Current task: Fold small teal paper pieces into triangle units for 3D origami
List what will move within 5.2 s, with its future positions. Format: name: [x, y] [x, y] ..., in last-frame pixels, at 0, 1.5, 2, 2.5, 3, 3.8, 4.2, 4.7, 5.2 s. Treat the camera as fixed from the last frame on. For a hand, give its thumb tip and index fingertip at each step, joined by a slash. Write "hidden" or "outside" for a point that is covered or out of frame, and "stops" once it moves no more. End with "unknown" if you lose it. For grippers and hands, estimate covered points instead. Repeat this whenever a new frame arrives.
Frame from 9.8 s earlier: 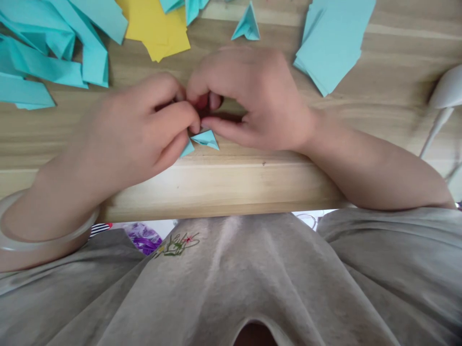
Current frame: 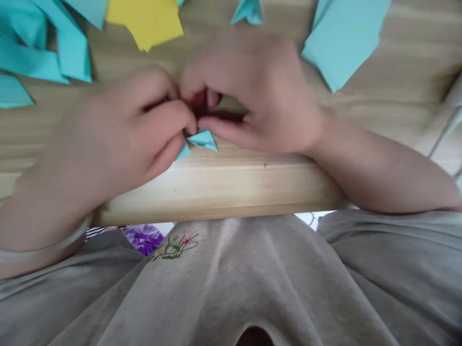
small folded teal paper piece: [183, 151] [181, 151] [182, 151] [176, 134] [355, 275] [355, 337] [337, 340] outside outside
left hand: [179, 133]/[215, 129] [179, 126]/[188, 135] [178, 126]/[184, 135] [174, 131]/[193, 138] [368, 284]/[359, 274] outside outside outside outside
right hand: [190, 114]/[192, 111] [192, 120]/[188, 114] [194, 120]/[190, 116] [185, 14]/[199, 4] unknown

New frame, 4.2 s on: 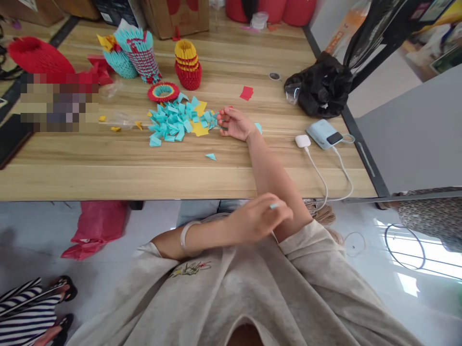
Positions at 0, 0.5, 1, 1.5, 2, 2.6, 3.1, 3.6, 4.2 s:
small folded teal paper piece: [273, 207] [274, 209] [275, 212] [276, 214] [232, 164] [202, 130] [204, 133] [205, 136] [205, 137]
left hand: [279, 212]/[288, 218] [273, 202]/[280, 205] [277, 208]/[284, 213] [279, 211]/[286, 217] [266, 207]/[270, 211] [210, 129]/[205, 133] [210, 130]/[202, 135] [208, 128]/[204, 135] [211, 131]/[206, 135]
right hand: [224, 108]/[222, 113] [224, 107]/[222, 112] [224, 106]/[223, 112] [224, 105]/[223, 111] [220, 108]/[221, 113] [208, 126]/[209, 133] [207, 139]/[208, 139] [208, 139]/[207, 138] [208, 141]/[208, 142]

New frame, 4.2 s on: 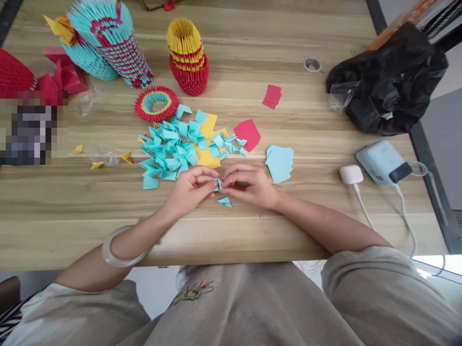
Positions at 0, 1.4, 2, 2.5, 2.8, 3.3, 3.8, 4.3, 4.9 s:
small folded teal paper piece: [218, 185] [221, 185] [224, 195] [224, 193] [220, 194] stops
left hand: [228, 183]/[218, 177] [227, 189]/[220, 182] [227, 193]/[222, 188] [227, 193]/[222, 188] [223, 196]/[223, 193] stops
right hand: [222, 191]/[222, 189] [225, 187]/[221, 186] [224, 187]/[225, 191] [223, 188]/[228, 191] [224, 190]/[230, 194] stops

